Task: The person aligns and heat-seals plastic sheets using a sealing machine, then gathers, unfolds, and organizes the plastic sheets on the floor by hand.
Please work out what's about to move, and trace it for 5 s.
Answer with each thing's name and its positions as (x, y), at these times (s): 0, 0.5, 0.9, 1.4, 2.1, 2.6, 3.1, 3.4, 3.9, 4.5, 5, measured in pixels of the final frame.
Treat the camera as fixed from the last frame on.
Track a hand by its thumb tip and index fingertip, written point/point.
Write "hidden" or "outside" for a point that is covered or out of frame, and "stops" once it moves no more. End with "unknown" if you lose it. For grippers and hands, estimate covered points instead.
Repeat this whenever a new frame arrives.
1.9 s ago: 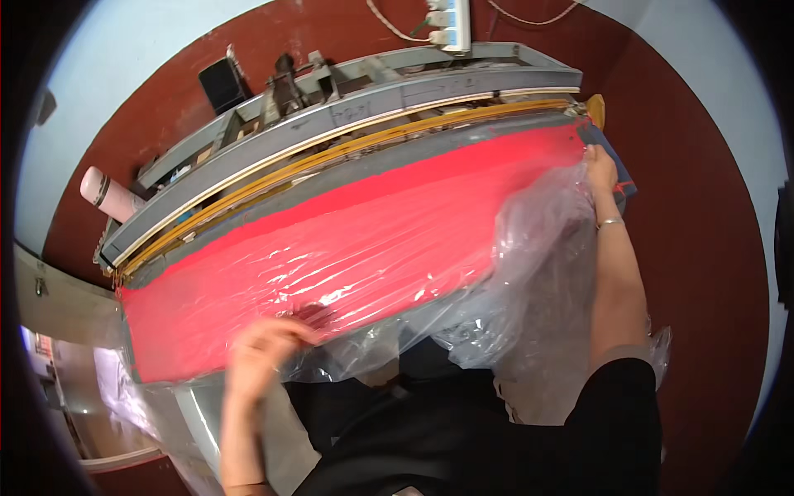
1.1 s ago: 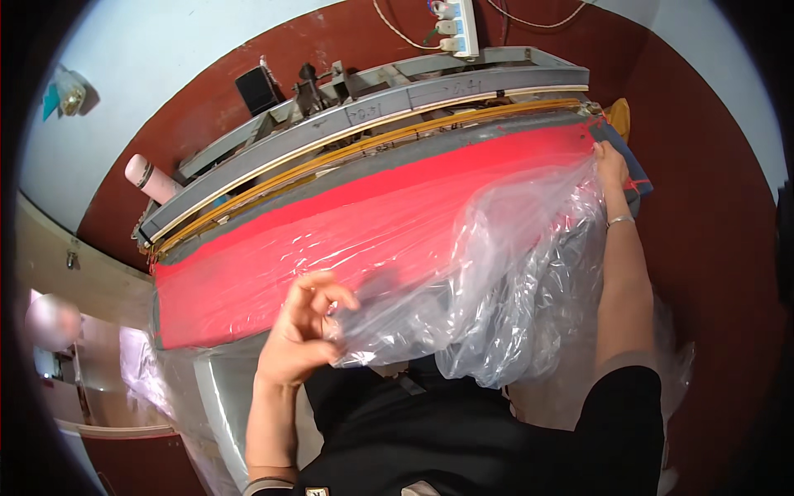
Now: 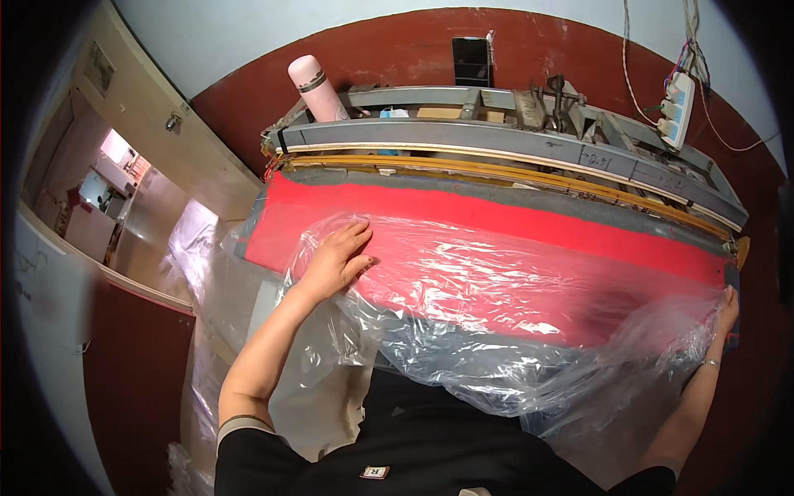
clear plastic sheet: (490, 322) (518, 323) (507, 295) (496, 301) (480, 285) (508, 315) (503, 313) (503, 302) (503, 301) (515, 283) (510, 283)
left hand: (371, 259)/(369, 230) (364, 201)/(361, 198) (321, 166)/(323, 170) (310, 166)/(308, 168) (285, 223)/(283, 223) (324, 311)/(331, 315) (313, 268)/(312, 245) (329, 237)/(316, 220) (341, 220)/(333, 220) (318, 162)/(318, 166) (308, 164)/(307, 167)
right hand: (729, 286)/(726, 289) (753, 297)/(748, 296) (708, 227)/(706, 230) (712, 229)/(712, 231) (582, 206)/(586, 211) (709, 287)/(709, 294) (709, 287)/(710, 295) (707, 287)/(708, 293) (715, 285)/(712, 292) (697, 218)/(697, 224) (711, 224)/(711, 227)

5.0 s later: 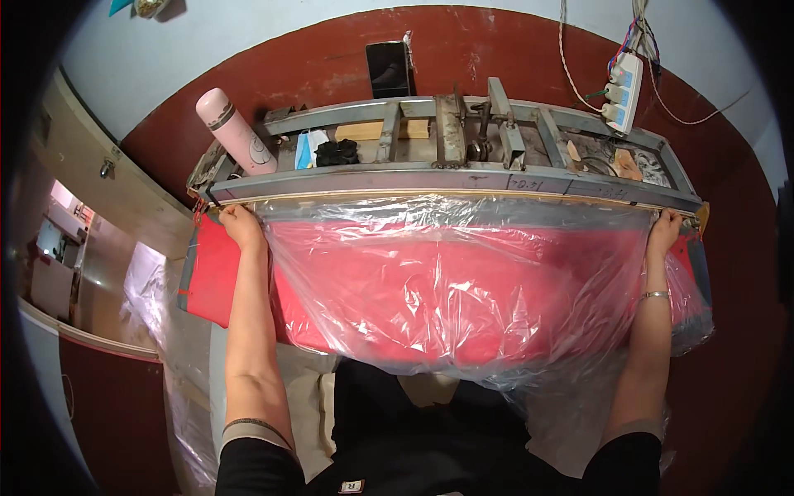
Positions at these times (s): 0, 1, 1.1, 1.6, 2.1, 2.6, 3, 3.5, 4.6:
clear plastic sheet: (459, 291) (500, 388) (521, 393) (619, 451) (581, 441) stops
clear plastic sheet: hidden hidden hidden hidden (245, 392) (236, 382) (229, 410) (287, 421) (394, 388)
left hand: (234, 205)/(234, 208) (450, 372)/(451, 358) (485, 371)/(488, 356) (393, 351)/(397, 344) (269, 357)/(266, 351) (215, 396)/(216, 397) (249, 401)/(249, 399) (371, 456)/(368, 450) (181, 347)/(183, 336)
right hand: (668, 207)/(668, 209) (593, 354)/(592, 349) (575, 365)/(575, 360) (660, 462)/(664, 466) (670, 396)/(680, 395) (528, 368)/(530, 353) (445, 383)/(438, 367) (447, 390)/(446, 393) (726, 295)/(727, 285)

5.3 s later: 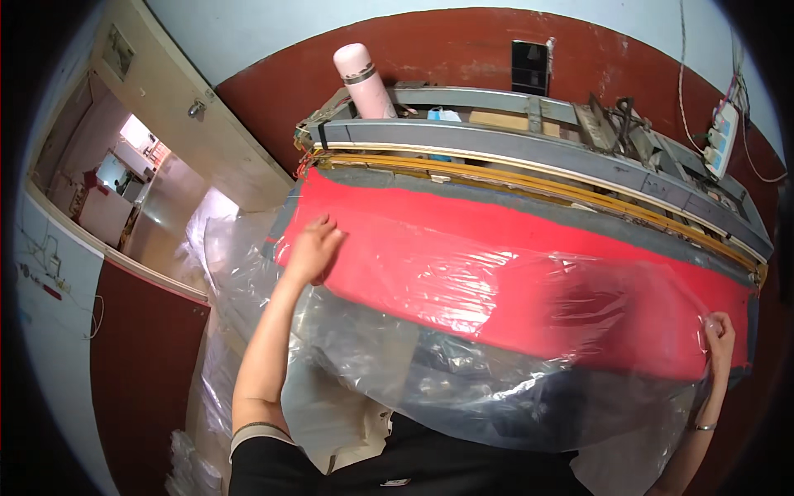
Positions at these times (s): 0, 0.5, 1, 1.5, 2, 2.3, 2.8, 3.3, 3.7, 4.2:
clear plastic sheet: (465, 341) (524, 336) (520, 338) (463, 302) (445, 294) (434, 302) stops
clear plastic sheet: hidden hidden hidden (252, 439) (260, 430) (215, 458) (327, 398) (530, 348) (615, 385) (595, 402)
left hand: (338, 235)/(328, 217) (320, 202)/(303, 189) (285, 190)/(274, 180) (251, 393)/(236, 397) (243, 481)/(244, 481) (229, 364)/(236, 353) (216, 190)/(215, 180) (569, 213)/(561, 220) (546, 250)/(537, 262) (583, 289)/(575, 294)
right hand: (710, 325)/(711, 327) (730, 304)/(738, 287) (724, 311)/(740, 304) (732, 257)/(742, 246) (722, 226)/(733, 209) (588, 262)/(578, 237) (569, 386)/(570, 379) (770, 328)/(766, 321) (736, 366)/(725, 384) (671, 443)/(674, 446)

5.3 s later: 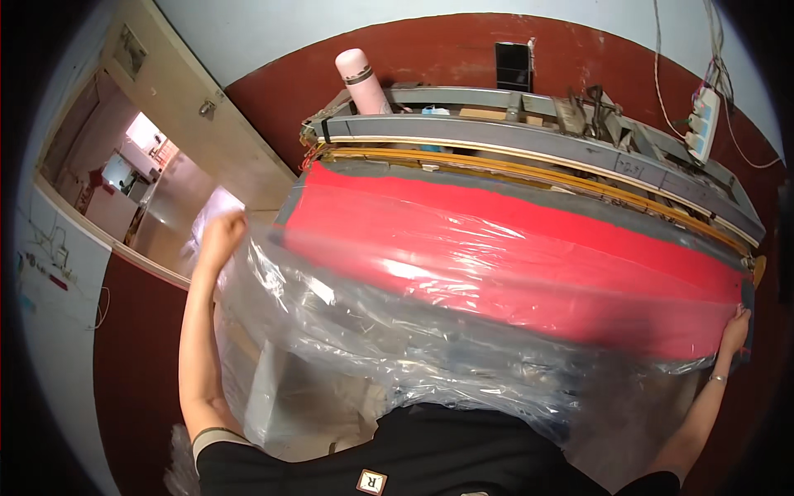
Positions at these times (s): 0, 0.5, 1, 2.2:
clear plastic sheet: (465, 316) (462, 317) (475, 324) (507, 310)
clear plastic sheet: (453, 341) (462, 328) (476, 337) (531, 279)
left hand: (241, 224)/(243, 223) (335, 201)/(330, 200) (355, 200)/(350, 197) (301, 154)/(303, 156)
right hand: (741, 307)/(743, 311) (751, 324)/(751, 330) (758, 360)/(757, 367) (750, 258)/(745, 260)

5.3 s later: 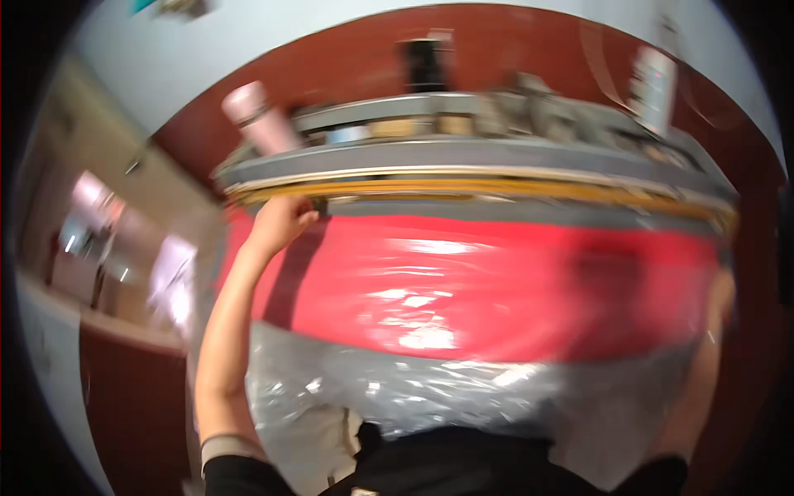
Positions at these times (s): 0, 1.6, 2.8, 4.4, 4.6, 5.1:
clear plastic sheet: (447, 341) (403, 335) (442, 352) (411, 341) (409, 347) (446, 361)
clear plastic sheet: (447, 347) (406, 341) (443, 358) (412, 348) (411, 354) (447, 368)
left hand: (308, 221)/(302, 216) (260, 308)/(247, 277) (312, 241)/(305, 239) (206, 250)/(200, 246) (269, 299)/(251, 271) (353, 309)/(343, 292)
right hand: (716, 265)/(715, 275) (721, 255)/(724, 260) (757, 284)/(754, 284) (490, 247)/(495, 242) (610, 248)/(616, 249) (703, 276)/(707, 286)

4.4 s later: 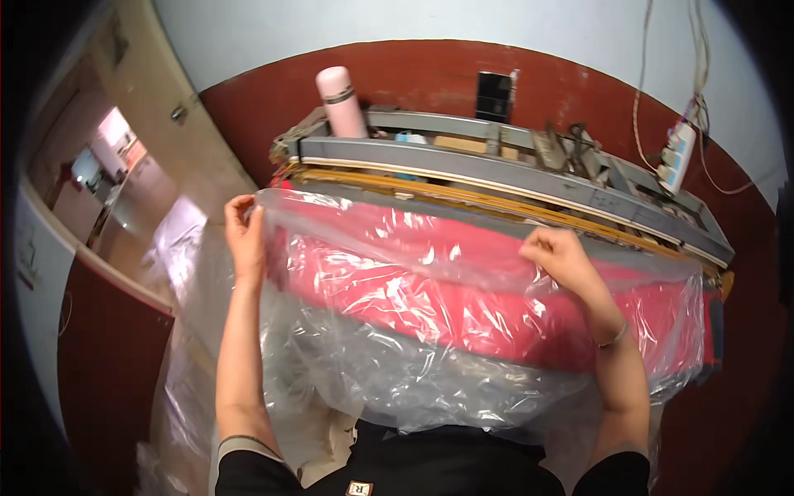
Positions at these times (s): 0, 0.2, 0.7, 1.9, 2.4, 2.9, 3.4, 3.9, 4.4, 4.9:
clear plastic sheet: (447, 329) (437, 339) (460, 361) (482, 343) (501, 322) (497, 324) (494, 369) (456, 393) (453, 331) (448, 335)
clear plastic sheet: (447, 335) (437, 345) (461, 367) (481, 349) (500, 328) (496, 330) (493, 375) (455, 399) (453, 344) (449, 347)
left hand: (255, 210)/(250, 205) (303, 273)/(292, 243) (393, 294)/(386, 277) (380, 219)/(380, 225) (361, 178)/(357, 186) (331, 185)/(329, 186) (458, 260)/(454, 262) (439, 293)/(437, 284) (301, 295)/(294, 291) (303, 225)/(291, 207)
right hand: (525, 258)/(529, 255) (617, 279)/(622, 281) (693, 320)/(696, 329) (706, 304)/(704, 311) (678, 252)/(679, 260) (684, 257)/(684, 260) (691, 277)/(699, 266) (466, 302)/(458, 294) (686, 269)/(682, 264) (714, 310)/(713, 315)

